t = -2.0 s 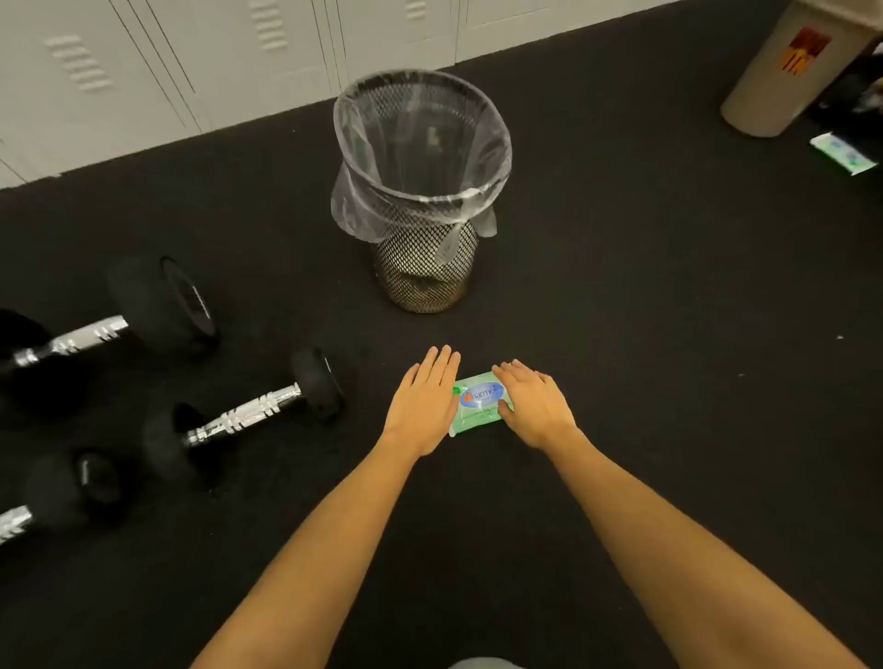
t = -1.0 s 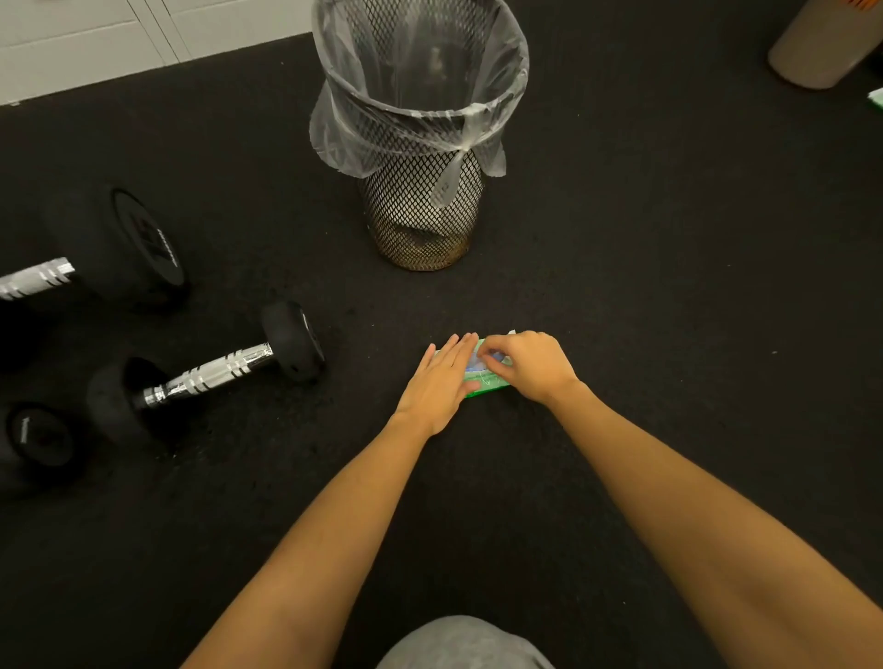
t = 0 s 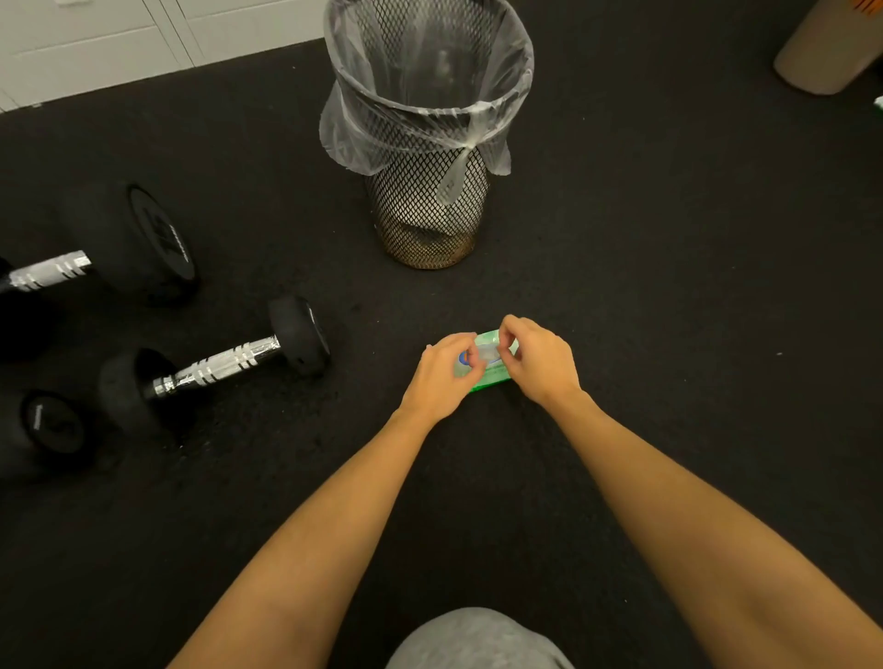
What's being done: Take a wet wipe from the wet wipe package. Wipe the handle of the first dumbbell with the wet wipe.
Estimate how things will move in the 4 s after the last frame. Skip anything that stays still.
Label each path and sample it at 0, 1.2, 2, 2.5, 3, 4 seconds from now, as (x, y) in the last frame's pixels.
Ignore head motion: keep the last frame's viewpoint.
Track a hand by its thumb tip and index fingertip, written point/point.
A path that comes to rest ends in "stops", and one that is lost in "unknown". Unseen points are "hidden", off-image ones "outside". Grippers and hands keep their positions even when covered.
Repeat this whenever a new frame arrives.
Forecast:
white wet wipe: hidden (488, 344) (437, 314) (197, 209) (2, 239) outside
left hand: (483, 364)/(475, 367) (479, 376)/(486, 338) (439, 322)/(440, 324) (166, 183)/(171, 176) outside outside
right hand: (501, 346)/(506, 345) (501, 338)/(502, 338) (440, 310)/(446, 293) (206, 233)/(205, 218) outside/(16, 222) outside

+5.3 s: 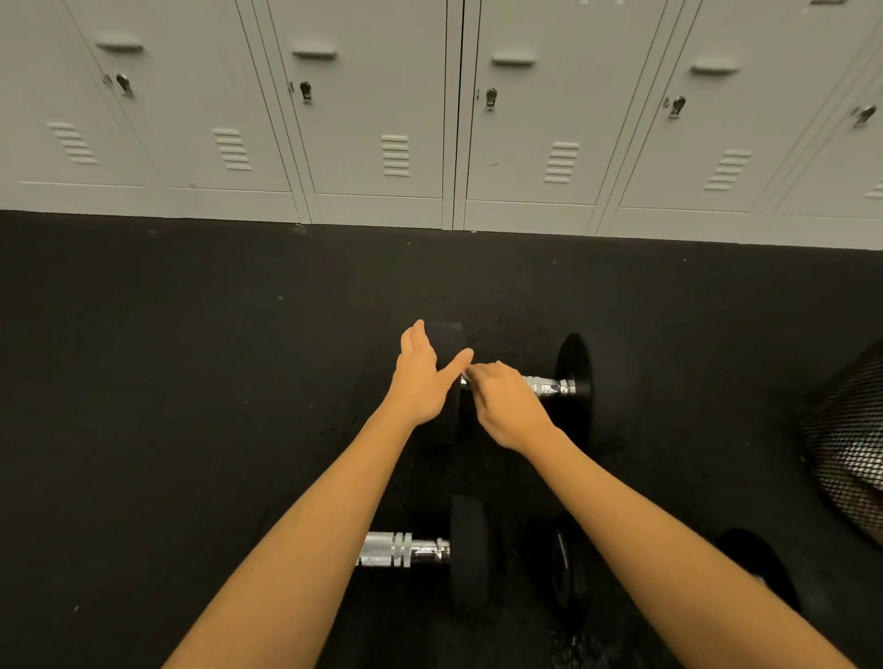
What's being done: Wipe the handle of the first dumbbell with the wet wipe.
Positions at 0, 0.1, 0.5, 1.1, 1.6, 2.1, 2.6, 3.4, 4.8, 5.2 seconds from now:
right hand: (474, 386)/(468, 380) (480, 401)/(466, 366) (490, 385)/(482, 368) (487, 387)/(478, 360) (503, 403)/(484, 356) (499, 394)/(493, 360) (481, 394)/(473, 374) (471, 372)/(473, 388) (484, 406)/(474, 363) (466, 372)/(473, 383)

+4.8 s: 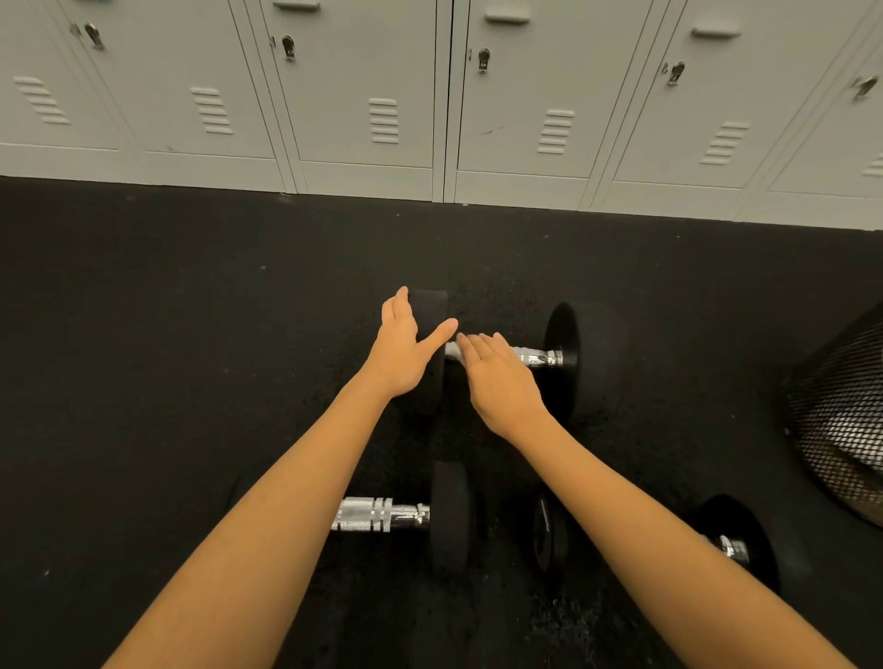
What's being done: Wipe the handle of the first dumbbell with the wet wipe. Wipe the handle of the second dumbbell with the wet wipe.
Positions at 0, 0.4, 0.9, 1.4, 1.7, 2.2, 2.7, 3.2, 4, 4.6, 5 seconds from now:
white wet wipe: (461, 352) (462, 346) (463, 338) (474, 337) (471, 344) (465, 355) (459, 367) (469, 359) (498, 354) (508, 317) (520, 325)
left hand: (455, 317)/(403, 280) (454, 320)/(404, 281) (452, 321)/(403, 282) (451, 320)/(411, 280) (450, 322)/(412, 281) (451, 324)/(411, 284) (451, 323)/(412, 282) (450, 322)/(413, 282) (451, 315)/(421, 286) (495, 322)/(508, 321) (523, 340)/(527, 333)
right hand: (469, 373)/(460, 330) (452, 339)/(459, 352) (462, 342)/(467, 350) (475, 331)/(484, 347) (460, 343)/(458, 349) (456, 337)/(458, 351) (455, 339)/(461, 354) (480, 380)/(466, 355) (493, 358)/(483, 331) (514, 335)/(516, 324) (532, 326)/(534, 314)

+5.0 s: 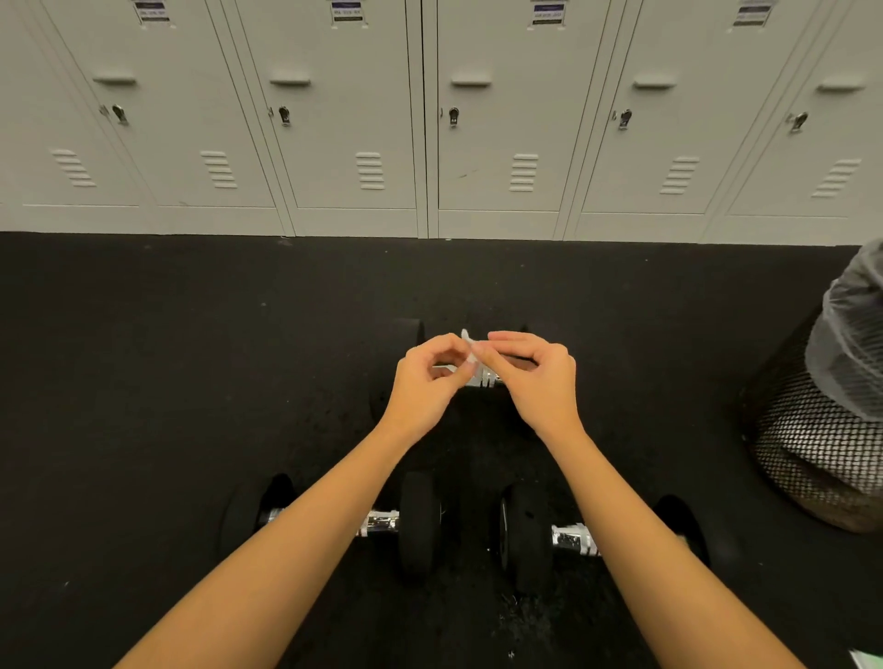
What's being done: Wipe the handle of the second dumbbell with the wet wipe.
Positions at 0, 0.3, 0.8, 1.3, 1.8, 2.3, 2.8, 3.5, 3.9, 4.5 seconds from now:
white wet wipe: (470, 348) (493, 362) (485, 376) (503, 329) (518, 364) (513, 371) (516, 380) (512, 380) (498, 378) (513, 381)
left hand: (474, 360)/(478, 354) (476, 372)/(481, 373) (489, 344)/(482, 351) (481, 346)/(492, 315) (518, 376)/(520, 359) (510, 358)/(507, 377) (509, 382)/(506, 372) (508, 383)/(509, 363) (495, 372)/(487, 368) (500, 393)/(511, 361)
right hand: (479, 348)/(482, 337) (508, 344)/(504, 341) (502, 333)/(492, 333) (534, 332)/(564, 317) stops

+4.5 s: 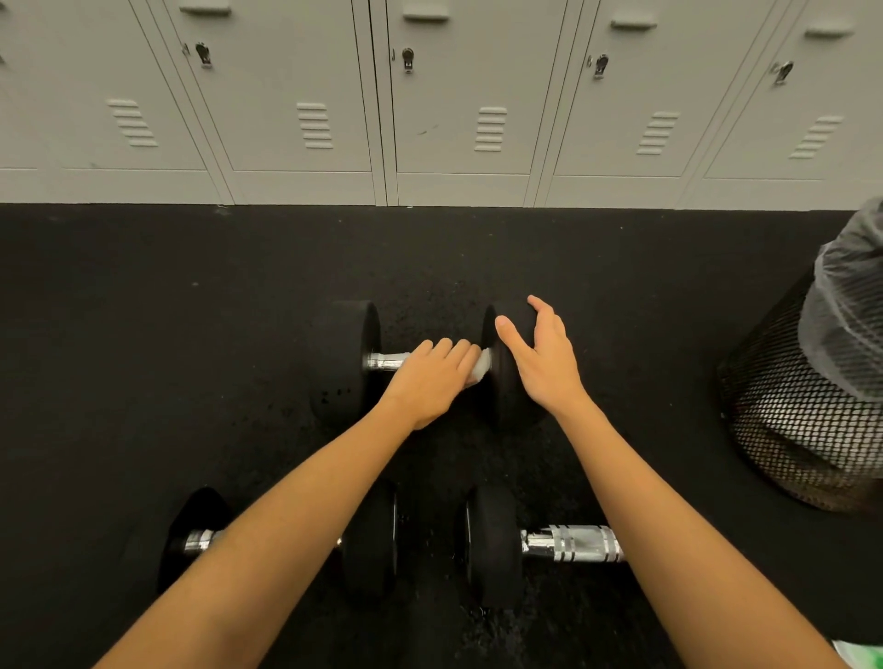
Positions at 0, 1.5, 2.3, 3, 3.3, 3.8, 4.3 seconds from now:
white wet wipe: (479, 366) (484, 361) (484, 360) (466, 337) (425, 331) (273, 447) (244, 453)
left hand: (464, 379)/(476, 343) (485, 356)/(473, 357) (471, 377)/(474, 349) (463, 336)/(456, 344) (408, 314)/(410, 335) (263, 403)/(259, 384) (177, 465)/(179, 456)
right hand: (500, 315)/(533, 291) (498, 315)/(533, 289) (498, 315)/(532, 291) (497, 314)/(531, 292) (486, 308)/(520, 272) (269, 430)/(266, 399) (251, 460)/(241, 468)

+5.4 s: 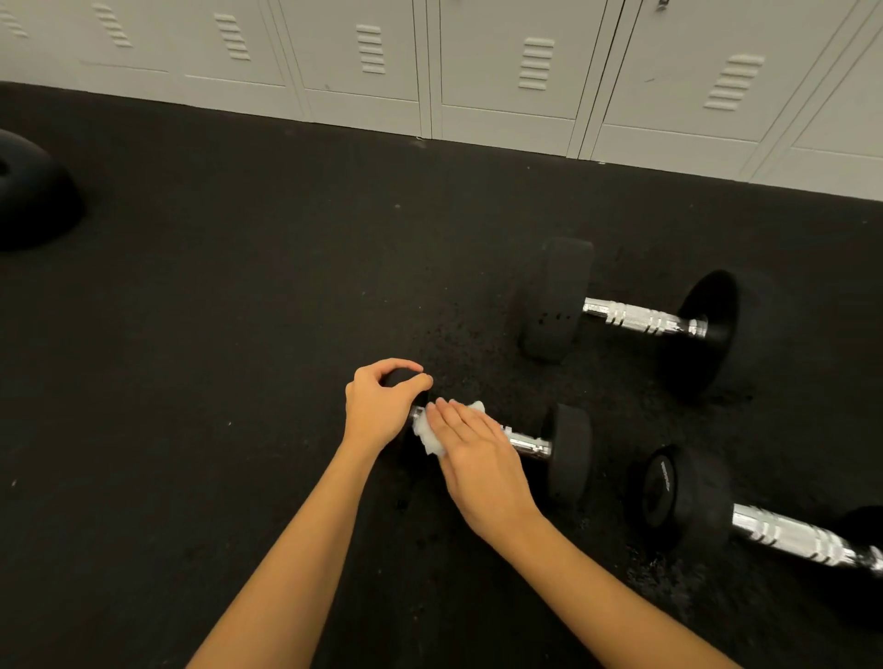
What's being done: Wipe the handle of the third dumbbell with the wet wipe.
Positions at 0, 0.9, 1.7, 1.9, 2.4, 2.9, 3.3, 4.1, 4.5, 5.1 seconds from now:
white wet wipe: (436, 426) (445, 429) (434, 435) (452, 433) (459, 444) (429, 426) (431, 434) (427, 434) (428, 428) (432, 427)
right hand: (441, 466)/(431, 414) (444, 439)/(435, 393) (435, 446)/(419, 403) (453, 440)/(441, 405) (429, 403)/(433, 413) (433, 413)/(436, 426) (425, 413)/(427, 396) (439, 437)/(422, 401) (421, 421)/(433, 411) (426, 430)/(422, 400)

